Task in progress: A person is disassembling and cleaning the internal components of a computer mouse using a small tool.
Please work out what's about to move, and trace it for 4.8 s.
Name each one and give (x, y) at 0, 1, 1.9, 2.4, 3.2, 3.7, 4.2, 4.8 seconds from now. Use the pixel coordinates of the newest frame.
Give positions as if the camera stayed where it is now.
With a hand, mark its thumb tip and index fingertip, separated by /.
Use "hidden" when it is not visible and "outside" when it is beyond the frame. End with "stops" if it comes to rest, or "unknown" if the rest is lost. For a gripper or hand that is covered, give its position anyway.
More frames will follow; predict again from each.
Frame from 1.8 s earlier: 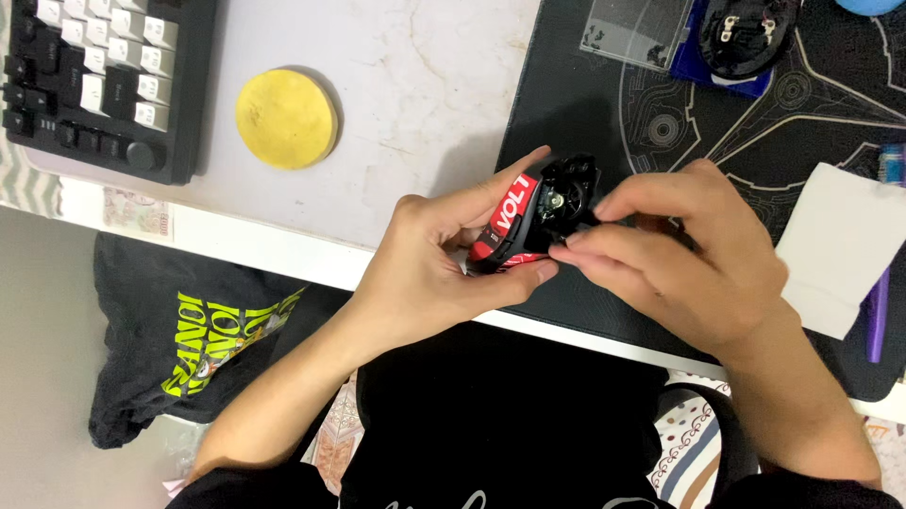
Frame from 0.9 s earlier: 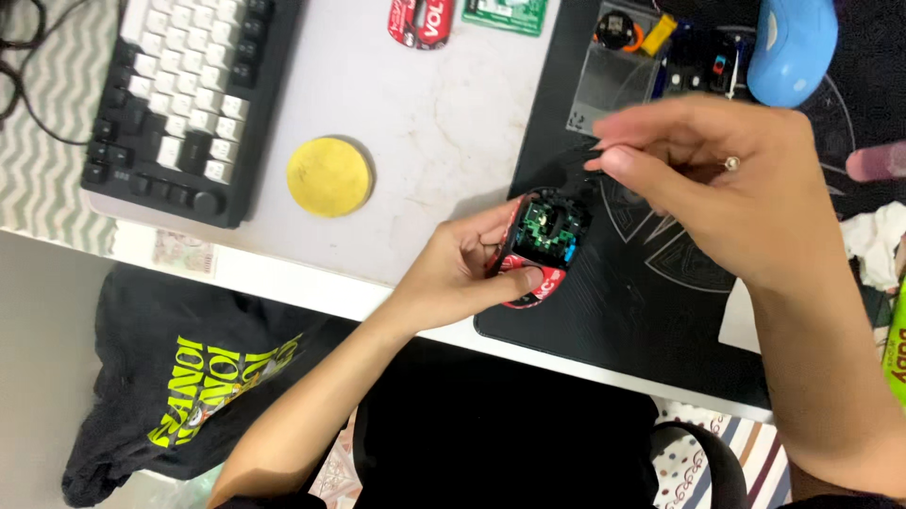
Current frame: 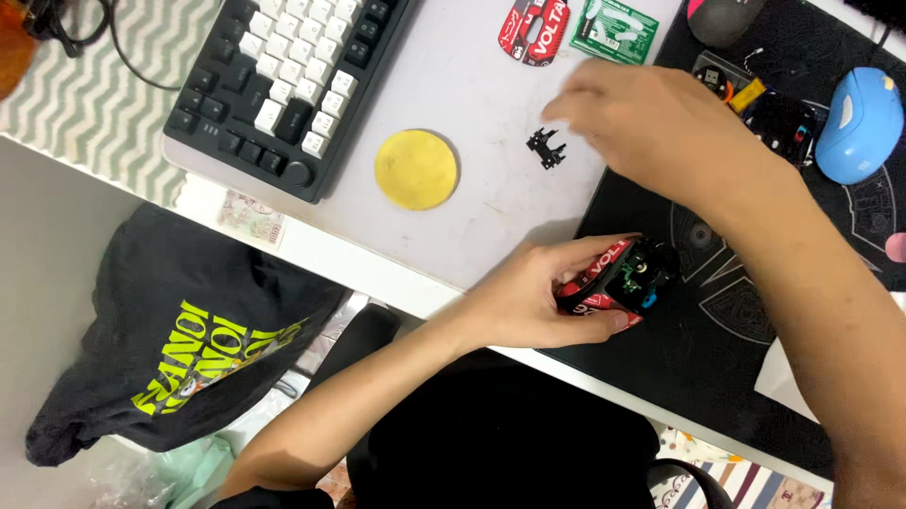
opened red and black computer mouse: (620, 279) (623, 281) (617, 254) (620, 254) (626, 265) (621, 263) (617, 259) (623, 264)
small black plastic bracket: (545, 147) (574, 74) hidden hidden hidden hidden hidden hidden
thin silver precision screwdriver: hidden hidden (795, 294) (779, 286) (723, 274) (770, 250) (768, 272) (766, 286)
left hand: (626, 328)/(648, 245) (623, 330)/(646, 246) (613, 290)/(620, 214) (612, 293)/(619, 215) (622, 316)/(631, 234) (611, 303)/(619, 221) (607, 297)/(619, 227) (610, 308)/(623, 238)
right hand: (595, 131)/(557, 122) (597, 69)/(607, 82) (785, 286)/(730, 259) (764, 276)/(703, 257) (632, 274)/(671, 275) (701, 255)/(711, 247) (846, 288)/(764, 257) (726, 272)/(756, 275)

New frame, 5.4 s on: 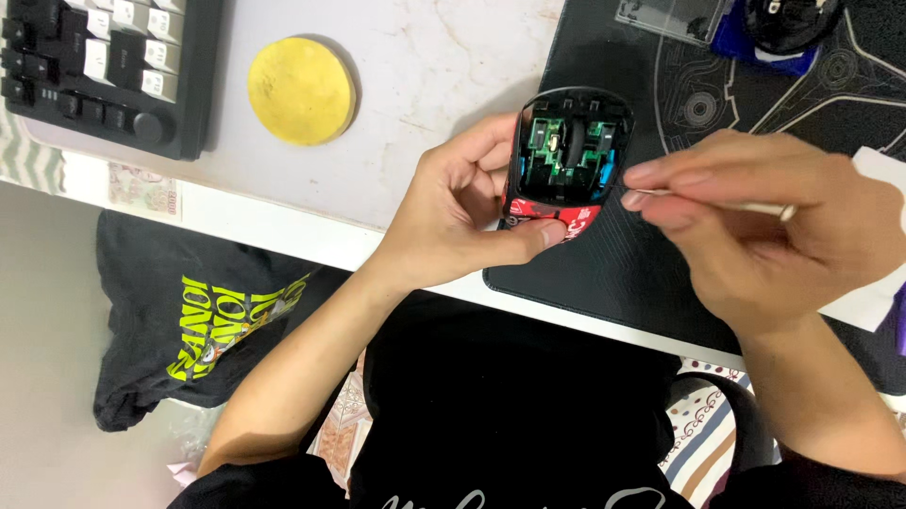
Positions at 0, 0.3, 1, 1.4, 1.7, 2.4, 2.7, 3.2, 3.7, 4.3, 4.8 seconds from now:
thin silver precision screwdriver: (708, 201) (677, 207) (659, 203) (666, 197) (673, 196) (673, 188) (676, 187) (667, 213) (656, 211) (654, 204) (673, 202)
right hand: (643, 188)/(683, 184) (623, 188)/(650, 185) (604, 186)/(645, 189) (613, 183)/(644, 180) (615, 185)/(650, 183) (617, 172)/(627, 194) (623, 174)/(630, 193) (631, 190)/(640, 191) (629, 179)/(636, 189) (623, 174)/(629, 184) (626, 182)/(651, 186)

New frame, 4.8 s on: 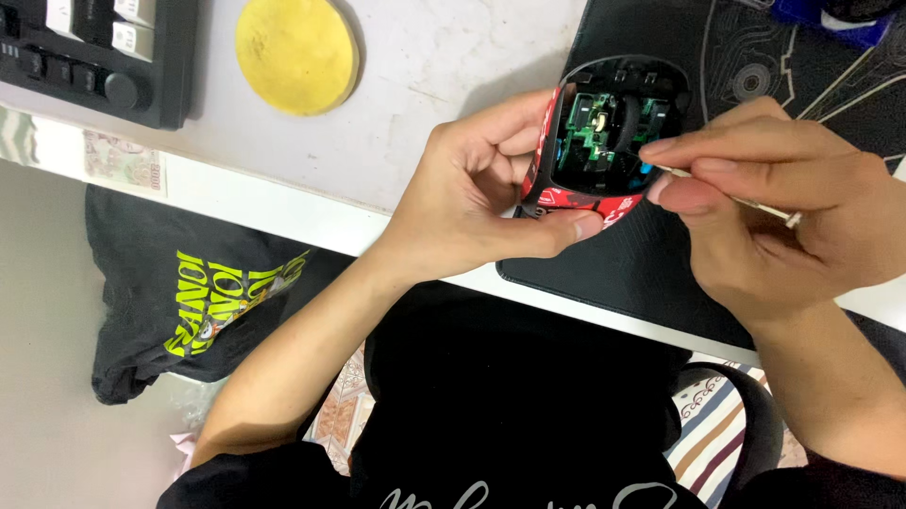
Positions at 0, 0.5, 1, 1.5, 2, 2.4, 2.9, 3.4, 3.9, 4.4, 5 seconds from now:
opened red and black computer mouse: (604, 137) (603, 136) (604, 143) (603, 139) (604, 137) (605, 139) (602, 141) (603, 143) (603, 143) (594, 157) (587, 162)
thin silver precision screwdriver: (719, 191) (709, 194) (715, 186) (708, 198) (698, 199) (707, 207) (695, 211) (702, 208) (774, 238) (703, 277) (661, 227)
left hand: (597, 234)/(596, 97) (599, 231)/(597, 95) (600, 236)/(602, 103) (597, 234)/(598, 98) (597, 232)/(596, 99) (594, 232)/(598, 94) (590, 231)/(600, 92) (592, 232)/(599, 91) (591, 235)/(591, 89) (597, 201)/(594, 121) (593, 192)/(600, 159)
right hand: (665, 166)/(696, 172) (659, 157)/(690, 167) (656, 167)/(702, 170) (670, 160)/(694, 174) (640, 177)/(668, 171) (646, 184)/(695, 182) (632, 194)/(675, 180) (660, 176)/(683, 179) (706, 236)/(723, 207) (650, 216)/(653, 202) (587, 171)/(609, 186)

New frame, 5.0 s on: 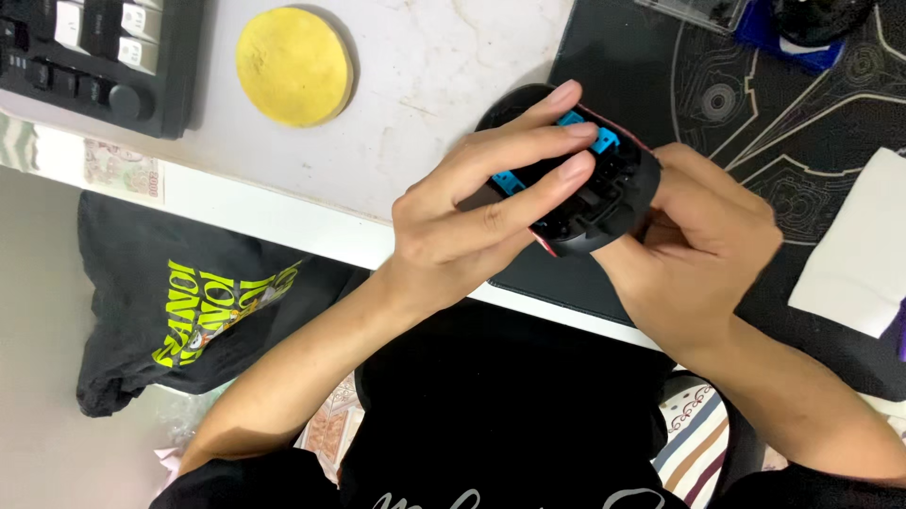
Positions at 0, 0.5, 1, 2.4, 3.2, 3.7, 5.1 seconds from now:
opened red and black computer mouse: (573, 170) (571, 162) (575, 150) (527, 117) (549, 113) (547, 152) (527, 119)
thin silver precision screwdriver: (644, 232) (618, 202) (615, 190) (597, 173) (608, 185) (681, 140) (771, 115)
left hand: (580, 198)/(585, 166) (565, 197)/(563, 143) (580, 193)/(541, 102) (551, 173)/(461, 49) (563, 184)/(494, 17) (561, 201)/(525, 105) (430, 166)/(519, 34)
right hand: (575, 180)/(595, 193) (583, 177)/(602, 195) (579, 173)/(601, 191) (558, 168)/(570, 177) (564, 179)/(564, 176) (650, 152)/(639, 138) (761, 131)/(711, 113)

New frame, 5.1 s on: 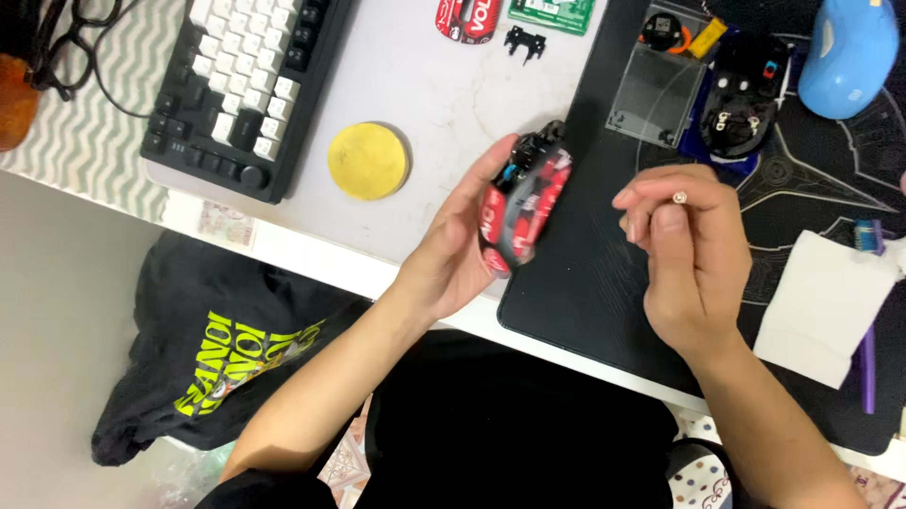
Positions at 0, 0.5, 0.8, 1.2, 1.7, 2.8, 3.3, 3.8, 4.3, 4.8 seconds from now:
opened red and black computer mouse: (524, 198) (505, 199) (511, 207) (520, 203) (517, 197) (523, 200) (523, 204) stops
thin silver precision screwdriver: (678, 199) (685, 203) (675, 208) (663, 219) (648, 238) (590, 241) (672, 244) (648, 259) (608, 244) (596, 247)
left hand: (458, 224)/(519, 145) (466, 204)/(547, 176) (470, 207)/(544, 183) (474, 177)/(549, 169) (472, 174)/(546, 163) (478, 176)/(553, 173) (479, 183)/(554, 176) (479, 188)/(549, 177) stops
right hand: (672, 209)/(643, 197) (679, 191)/(680, 195) (672, 199)/(675, 198) (658, 211)/(671, 208) (637, 225)/(632, 211) (568, 233)/(572, 228) (663, 237)/(637, 220) (624, 230)/(630, 243) (591, 232)/(603, 231) (578, 239)/(591, 238)

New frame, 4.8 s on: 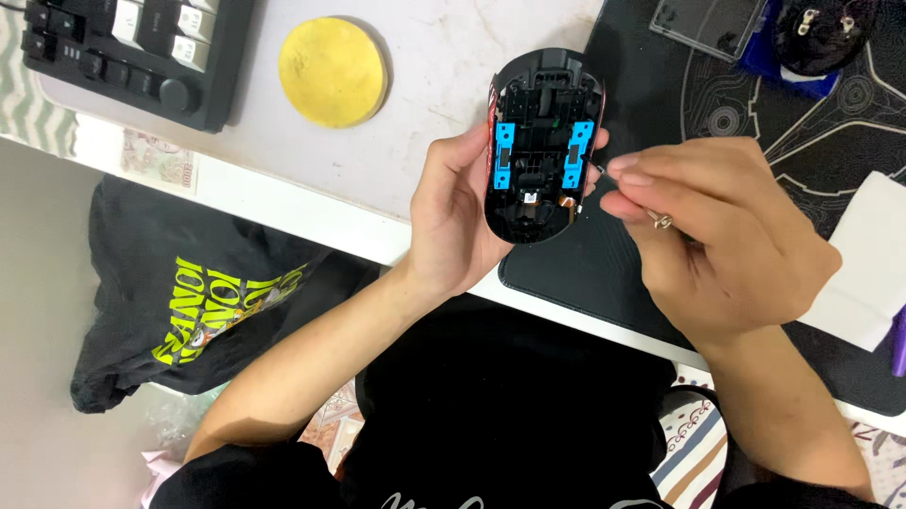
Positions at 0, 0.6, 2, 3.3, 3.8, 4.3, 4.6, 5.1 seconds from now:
opened red and black computer mouse: (545, 146) (547, 149) (548, 155) (552, 156) (554, 157) (557, 155) (563, 163) (557, 159)
thin silver precision screwdriver: (637, 201) hidden (734, 169) (668, 203) (663, 204) (660, 202) (641, 225) hidden
left hand: (489, 119)/(576, 110) (478, 105)/(590, 103) (483, 114)/(594, 112) (487, 116)/(596, 124) (487, 116)/(597, 121) (488, 117)/(595, 124) (498, 131)/(592, 142) (491, 125)/(593, 148)
right hand: (615, 189)/(632, 187) (664, 183)/(644, 180) (740, 165)/(681, 125) (635, 172)/(645, 180) (630, 173)/(649, 175) (626, 171)/(650, 177) (623, 183)/(631, 195) (654, 166)/(625, 152)

